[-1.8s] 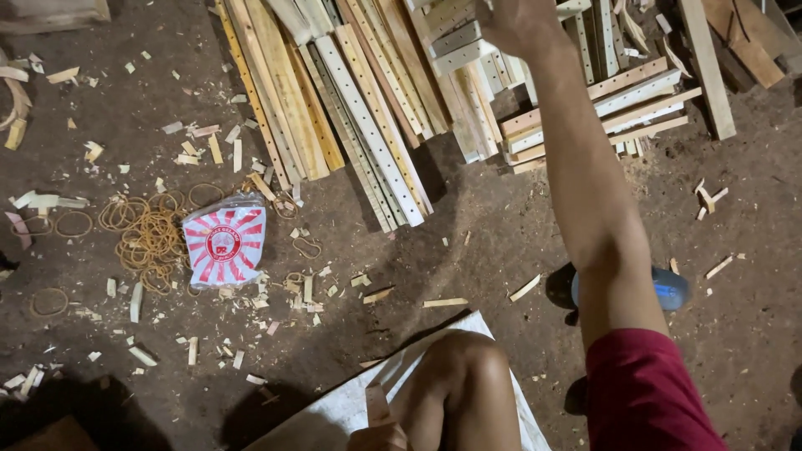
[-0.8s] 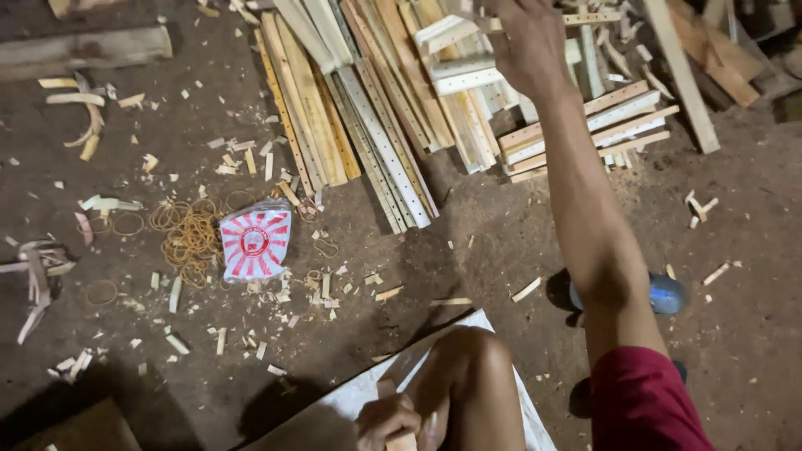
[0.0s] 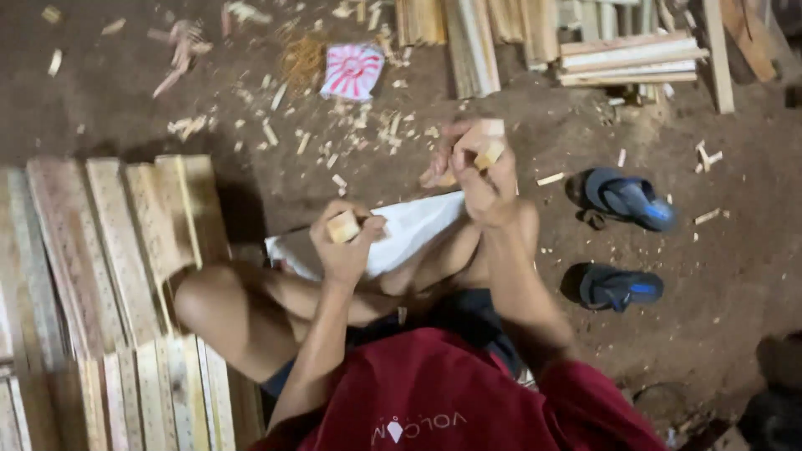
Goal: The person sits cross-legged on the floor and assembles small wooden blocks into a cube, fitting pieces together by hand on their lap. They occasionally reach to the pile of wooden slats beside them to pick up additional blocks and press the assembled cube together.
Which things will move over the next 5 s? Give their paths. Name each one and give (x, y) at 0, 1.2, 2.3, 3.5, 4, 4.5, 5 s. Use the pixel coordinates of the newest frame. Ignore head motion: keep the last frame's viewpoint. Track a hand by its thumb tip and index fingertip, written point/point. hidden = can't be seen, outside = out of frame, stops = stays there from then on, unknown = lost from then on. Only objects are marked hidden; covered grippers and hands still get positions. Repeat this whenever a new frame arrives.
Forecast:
bundle of drilled wooden slats: (343, 227) (354, 261) (350, 262) (365, 273) (372, 262) (366, 257) (359, 252)
few drilled wooden slats: (489, 143) (370, 238) hidden hidden hidden hidden hidden
left hand: (388, 222)/(369, 226) (379, 268)/(360, 230) (374, 268)/(352, 246) (390, 285)/(374, 248) (383, 281)/(378, 252) (385, 262)/(372, 241) (381, 251)/(370, 243)
right hand: (455, 156)/(446, 153) (350, 245)/(336, 225) (372, 254)/(329, 243) (340, 286)/(337, 249) (337, 287)/(320, 228) (289, 251)/(289, 215) (344, 303)/(337, 226)

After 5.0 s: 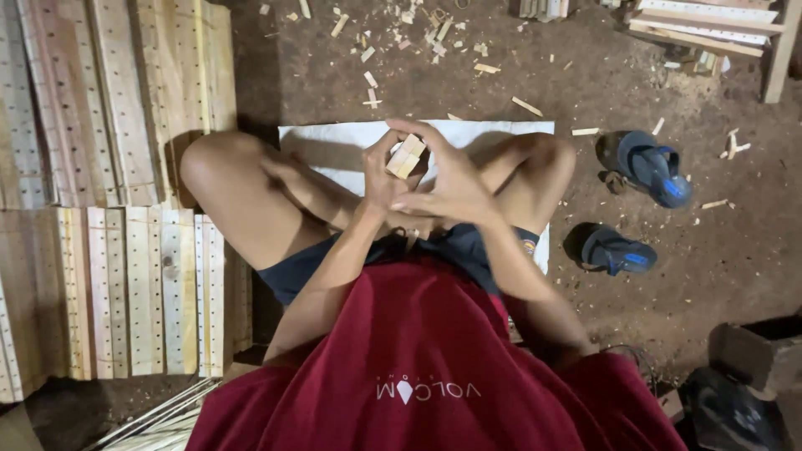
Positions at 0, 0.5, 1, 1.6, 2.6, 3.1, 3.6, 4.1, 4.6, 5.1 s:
bundle of drilled wooden slats: (406, 157) (415, 170) (420, 171) (408, 184) (486, 34) outside outside outside outside (471, 10)
left hand: (430, 161)/(421, 149) (429, 183)/(417, 155) (420, 189)/(411, 156) (391, 188)/(400, 172) (500, 62)/(511, 44) outside outside outside (563, 1)/outside (519, 11)/outside
right hand: (386, 205)/(397, 116) (390, 190)/(402, 142) (407, 192)/(416, 142) (404, 197)/(409, 149) (581, 15)/outside outside outside outside outside outside

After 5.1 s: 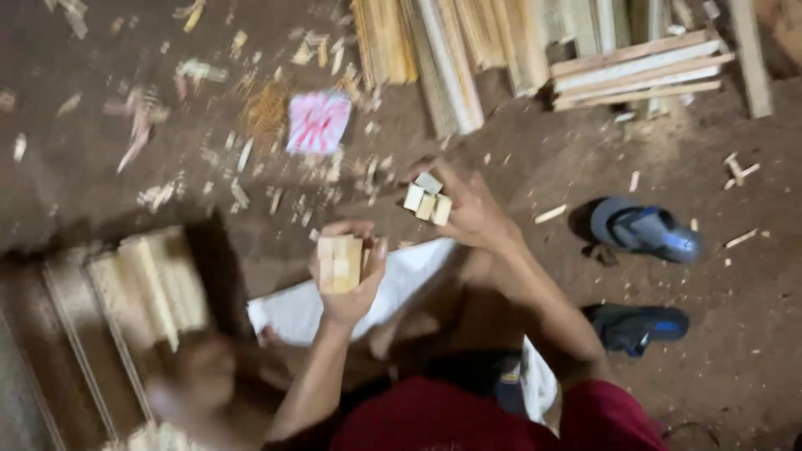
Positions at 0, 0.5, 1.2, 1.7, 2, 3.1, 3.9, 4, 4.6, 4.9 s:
bundle of drilled wooden slats: (340, 264) (320, 315) (321, 304) (341, 325) (348, 315) (349, 325) (355, 330) (347, 327) (348, 339) (341, 350)
handful of pale drilled slats: (427, 199) (351, 278) (356, 270) (393, 297) (387, 297) hidden hidden hidden hidden hidden
left hand: (385, 243)/(368, 230) (364, 301)/(327, 291) (371, 299)/(328, 289) (394, 335)/(356, 307) (389, 326)/(358, 296) (397, 335)/(356, 298) (390, 363)/(353, 313) (387, 358)/(352, 311) (379, 359)/(347, 323) (371, 358)/(344, 328)
right hand: (410, 209)/(413, 176) (345, 308)/(348, 264) (356, 292)/(358, 263) (356, 332)/(380, 287) (369, 322)/(377, 287) (351, 378)/(332, 291) (370, 364)/(350, 287) (365, 362)/(343, 295) (370, 370)/(342, 316) (362, 383)/(329, 305)

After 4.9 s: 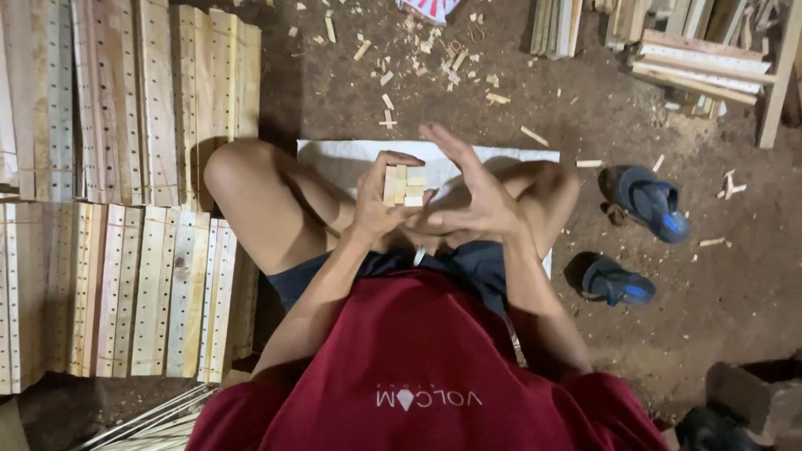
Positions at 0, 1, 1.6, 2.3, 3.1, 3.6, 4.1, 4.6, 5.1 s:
bundle of drilled wooden slats: (403, 185) (410, 186) (418, 188) (420, 186) (415, 185) (412, 184) (412, 186) (405, 178) (417, 173)
left hand: (432, 200)/(413, 167) (414, 203)/(413, 167) (438, 209)/(430, 162) (446, 204)/(417, 169) (435, 203)/(410, 174) (436, 201)/(417, 166) (434, 200)/(410, 165) (421, 188)/(391, 161) (427, 200)/(412, 153)
right hand: (420, 217)/(423, 129) (371, 207)/(396, 161) (455, 154)/(395, 149) (465, 142)/(380, 145) (345, 181)/(343, 141) (404, 213)/(413, 124) (381, 214)/(383, 163) (375, 204)/(380, 157) (381, 192)/(414, 133)

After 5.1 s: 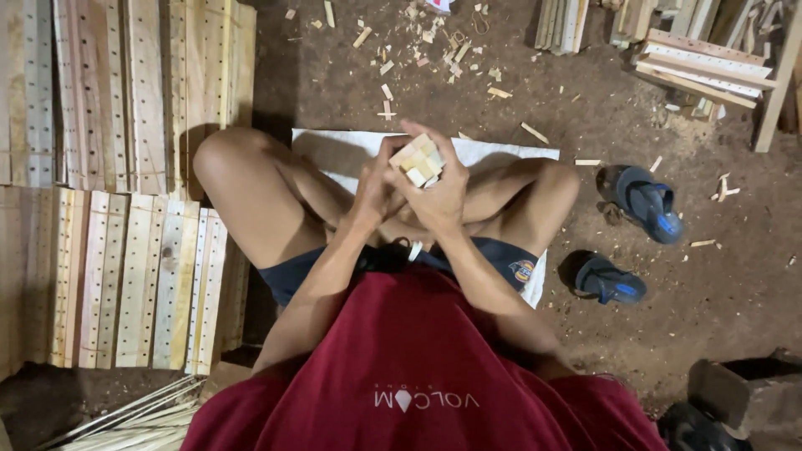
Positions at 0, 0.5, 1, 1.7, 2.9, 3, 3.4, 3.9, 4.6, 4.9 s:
bundle of drilled wooden slats: (417, 162) (412, 169) (407, 175) (394, 160) (406, 172) (411, 175) (414, 173) (416, 165) (434, 184) (435, 166)
tan rubber band: hidden hidden hidden outside (431, 182) (436, 189) (420, 190) (452, 181) (432, 191) (438, 185)
left hand: (426, 190)/(411, 141) (410, 188)/(406, 168) (410, 186)/(405, 151) (393, 167)/(400, 146) (426, 184)/(401, 145) (432, 194)/(406, 149) (439, 193)/(407, 151) (436, 179)/(407, 147) (443, 183)/(428, 156) (435, 184)/(420, 151)
right hand: (381, 179)/(418, 120) (349, 142)/(369, 111) (360, 80)/(346, 62) outside (420, 190)/(434, 166) (422, 190)/(439, 172) (405, 194)/(438, 168) (492, 191)/(489, 175) (421, 195)/(426, 167) (427, 182)/(439, 136)

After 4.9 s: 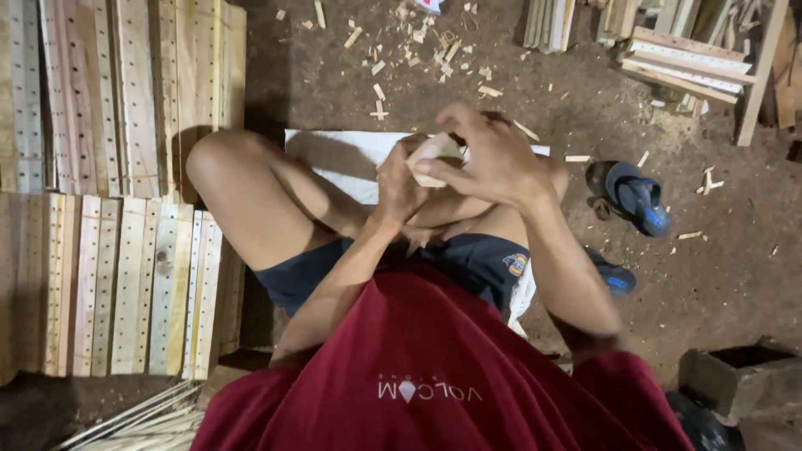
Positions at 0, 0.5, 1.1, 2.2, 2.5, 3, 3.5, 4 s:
bundle of drilled wooden slats: (435, 159) (394, 129) (410, 127) (443, 157) (449, 151) (372, 135) (441, 160) (421, 169)
tan rubber band: (440, 175) (449, 166) (421, 143) (437, 153) (440, 155) (295, 82) hidden hidden
left hand: (436, 177)/(420, 145) (430, 146)/(393, 122) (433, 145)/(399, 123) (444, 160)/(427, 139) (448, 164)/(431, 132) (361, 105)/(338, 86) (404, 196)/(396, 197) (436, 197)/(412, 140)
right hand: (429, 173)/(439, 129) (559, 186)/(536, 178) (400, 225)/(409, 151) (402, 153)/(434, 135) (394, 25)/(416, 51) (444, 217)/(450, 155) (483, 185)/(482, 144) (392, 203)/(410, 122)

